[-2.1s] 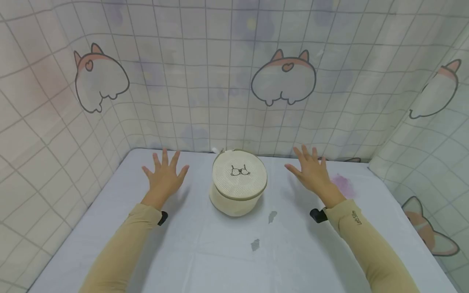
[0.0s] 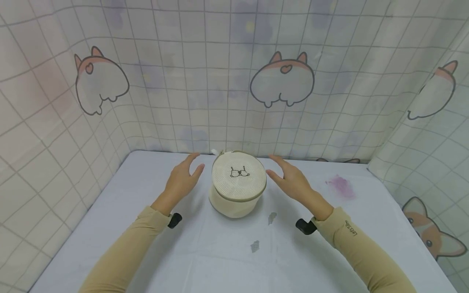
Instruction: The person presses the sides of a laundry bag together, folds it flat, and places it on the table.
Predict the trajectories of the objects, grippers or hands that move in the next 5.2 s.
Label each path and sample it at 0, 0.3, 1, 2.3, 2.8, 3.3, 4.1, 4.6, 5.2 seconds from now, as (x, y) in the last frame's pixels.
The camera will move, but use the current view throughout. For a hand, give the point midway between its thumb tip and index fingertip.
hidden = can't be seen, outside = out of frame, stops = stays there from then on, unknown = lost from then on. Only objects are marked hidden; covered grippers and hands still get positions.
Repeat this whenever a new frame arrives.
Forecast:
left hand: (203, 158) (205, 158) (208, 160) (212, 167) (211, 168) (210, 171) (210, 173) stops
right hand: (267, 162) (266, 163) (265, 165) (261, 168) (259, 168) (258, 169) (258, 172) (256, 174) (256, 175)

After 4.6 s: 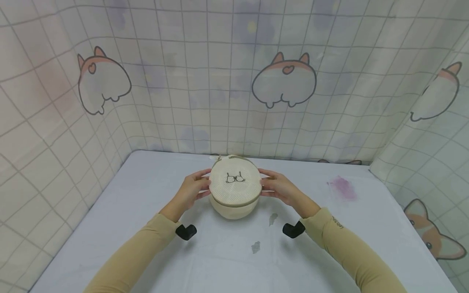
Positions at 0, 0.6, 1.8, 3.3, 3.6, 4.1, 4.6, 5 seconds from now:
right hand: (258, 174) (257, 176) (255, 179) (254, 181) stops

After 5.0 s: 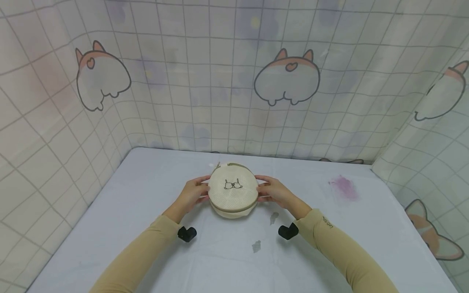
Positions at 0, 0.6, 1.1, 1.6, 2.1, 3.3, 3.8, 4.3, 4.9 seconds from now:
left hand: (210, 181) (210, 181) (211, 182) (211, 181) (211, 180) (217, 178) (223, 181) (225, 183) unknown
right hand: (254, 181) (254, 182) (254, 183) (254, 184) (254, 184) (249, 180) (243, 182) (241, 184) (237, 184)

